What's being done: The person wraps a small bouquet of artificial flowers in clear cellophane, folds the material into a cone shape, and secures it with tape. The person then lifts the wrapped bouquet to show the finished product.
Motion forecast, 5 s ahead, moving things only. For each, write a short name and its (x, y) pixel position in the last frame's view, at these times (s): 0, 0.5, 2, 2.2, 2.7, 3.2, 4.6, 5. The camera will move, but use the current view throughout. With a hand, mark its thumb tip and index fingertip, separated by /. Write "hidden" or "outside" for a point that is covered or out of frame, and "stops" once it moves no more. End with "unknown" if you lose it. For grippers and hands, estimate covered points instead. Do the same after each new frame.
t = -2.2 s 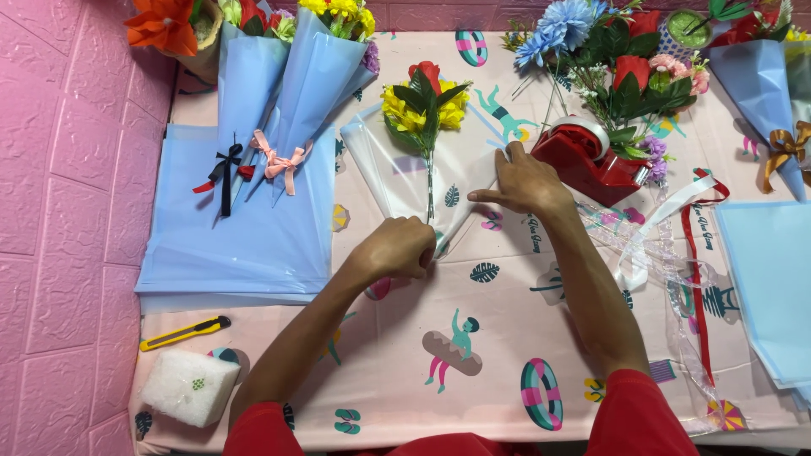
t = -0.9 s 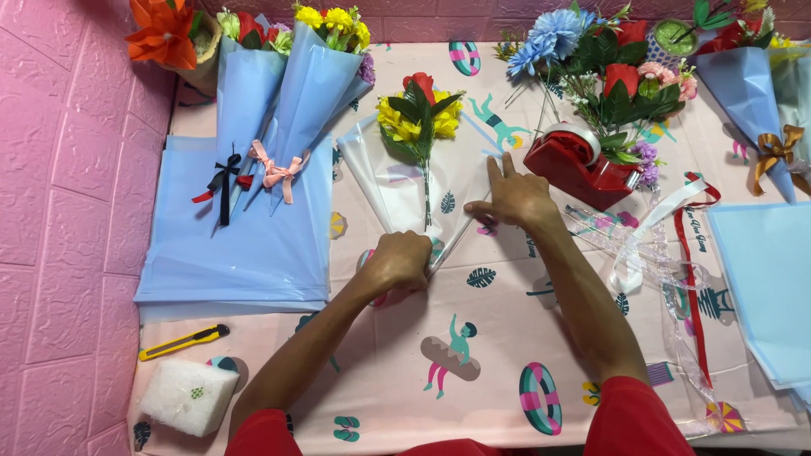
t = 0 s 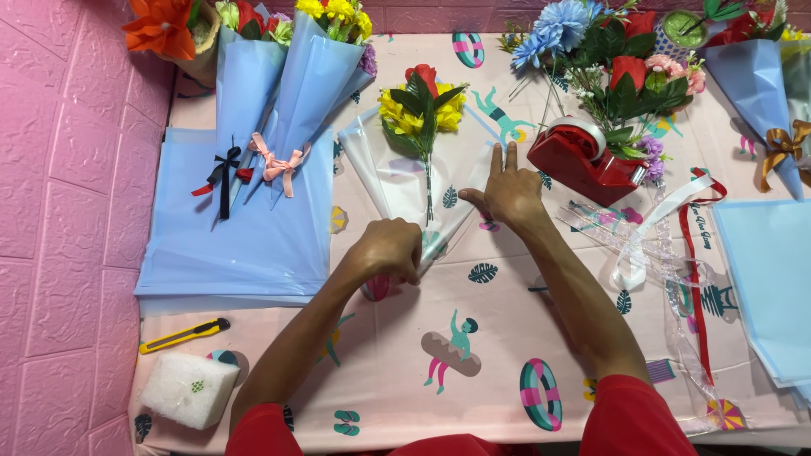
left hand: (411, 282)/(413, 273) (417, 277)/(418, 271) (412, 279)/(415, 258) (409, 288)/(439, 233) (414, 292)/(459, 236) (414, 294)/(462, 235) (419, 296)/(461, 238) (427, 289)/(459, 242)

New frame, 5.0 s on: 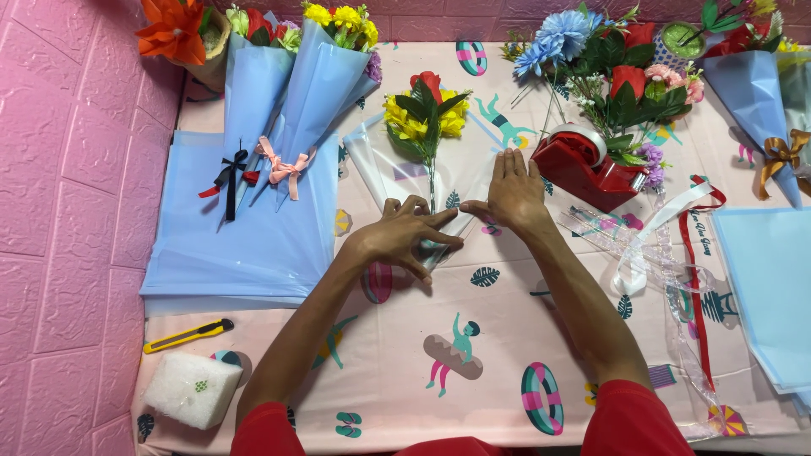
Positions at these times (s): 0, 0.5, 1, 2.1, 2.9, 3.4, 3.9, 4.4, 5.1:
left hand: (430, 292)/(462, 246) (433, 288)/(464, 237) (439, 290)/(466, 232) (445, 266)/(467, 240) (443, 267)/(464, 243) (404, 227)/(422, 174) (410, 230)/(405, 163) (416, 230)/(400, 166) (418, 256)/(405, 169)
right hand: (458, 202)/(499, 156) (459, 203)/(500, 156) (477, 182)/(492, 142) (641, 166)/(642, 178) (650, 186)/(649, 186) (607, 159)/(617, 101) (404, 234)/(408, 163) (415, 266)/(398, 175) (423, 286)/(395, 187)

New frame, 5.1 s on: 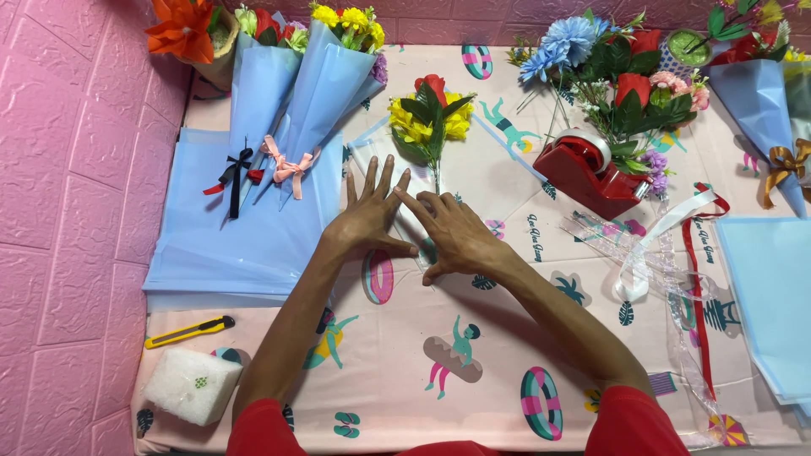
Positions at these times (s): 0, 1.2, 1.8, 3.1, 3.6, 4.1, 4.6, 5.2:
left hand: (421, 258)/(409, 171) (421, 262)/(393, 169) (416, 262)/(396, 171) (417, 264)/(396, 171) (425, 246)/(396, 169) (424, 221)/(392, 164) (381, 174)/(362, 135) (447, 212)/(438, 185)
right hand: (425, 287)/(399, 189) (424, 223)/(415, 219) (416, 242)/(411, 208) (412, 234)/(437, 224) (422, 255)/(437, 229) (425, 254)/(435, 233) (440, 253)/(447, 217) (498, 182)/(508, 144)

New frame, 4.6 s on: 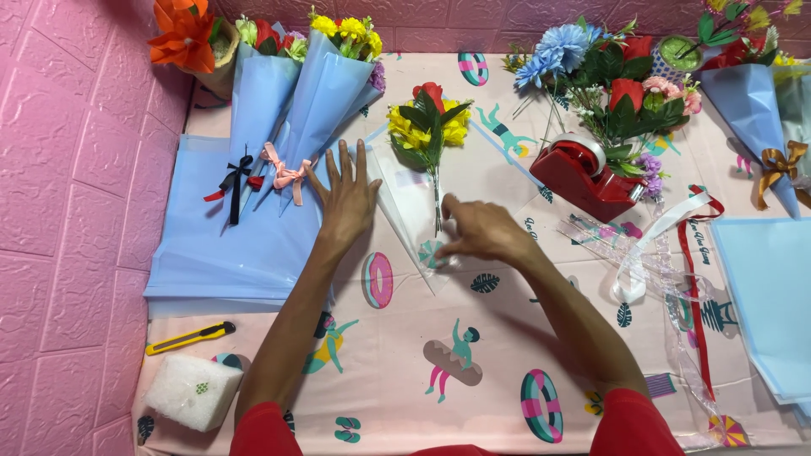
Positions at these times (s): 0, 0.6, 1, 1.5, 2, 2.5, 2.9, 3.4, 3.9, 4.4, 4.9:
left hand: (379, 179)/(361, 142) (445, 216)/(435, 190) (444, 221)/(439, 195) (444, 219)/(437, 193) (469, 246)/(450, 224) (456, 240)/(452, 238) (457, 236)/(451, 236) (455, 240)/(451, 237) (453, 243)/(448, 244) (444, 256)/(440, 256) (441, 259)/(437, 258)
right hand: (438, 257)/(445, 221) (495, 186)/(505, 149) (501, 184)/(516, 151) (520, 196)/(528, 179) (512, 189)/(511, 179) (516, 175)/(494, 163) (516, 161)/(506, 150) (512, 159)/(507, 151) (508, 158)/(507, 158) (498, 162)/(506, 165) (495, 166)/(505, 165)

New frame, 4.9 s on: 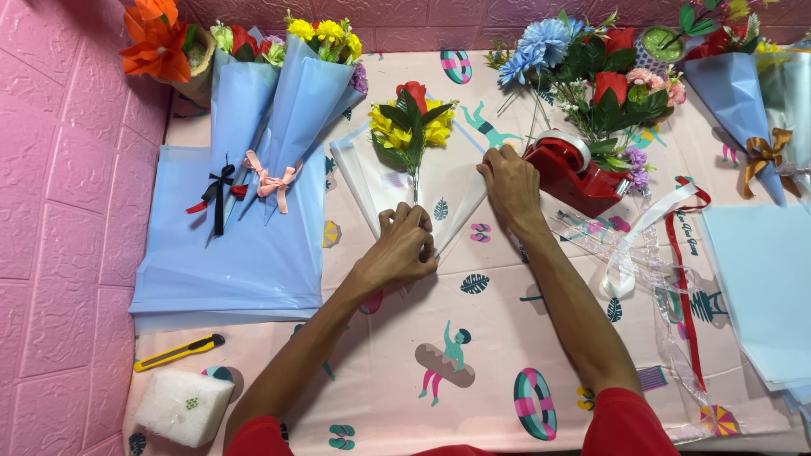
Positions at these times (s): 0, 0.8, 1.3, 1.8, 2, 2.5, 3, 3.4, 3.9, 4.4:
left hand: (428, 263)/(424, 262) (431, 264)/(424, 263) (428, 265)/(421, 264) (427, 272)/(427, 250) (420, 279)/(434, 245) (416, 287)/(433, 253) (402, 287)/(417, 268) (404, 295)/(429, 283) (415, 285)/(425, 273) (413, 290)/(432, 271)
right hand: (479, 167)/(489, 165) (457, 206)/(476, 176) (457, 206)/(476, 174) (447, 212)/(481, 175) stops

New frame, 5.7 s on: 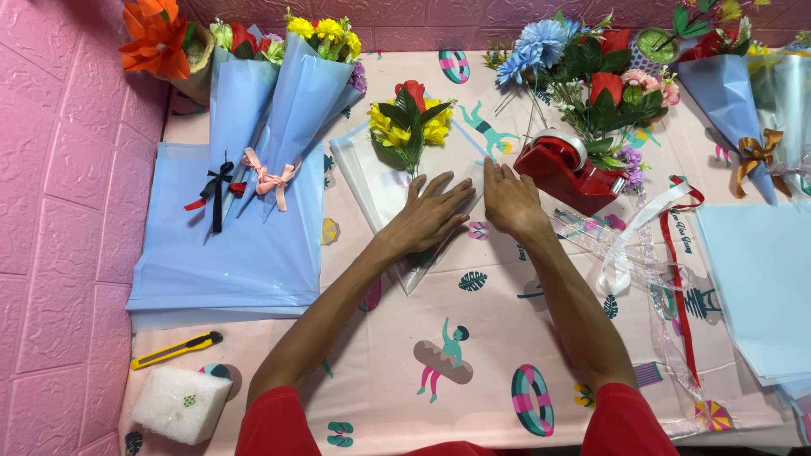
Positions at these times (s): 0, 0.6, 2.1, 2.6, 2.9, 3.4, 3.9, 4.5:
right hand: (491, 205)/(488, 162) (517, 186)/(510, 181) (627, 189)/(626, 196) (647, 147)/(649, 147) (543, 173)/(529, 162) (488, 167)/(485, 150) (478, 164)/(481, 146) (478, 164)/(487, 158)

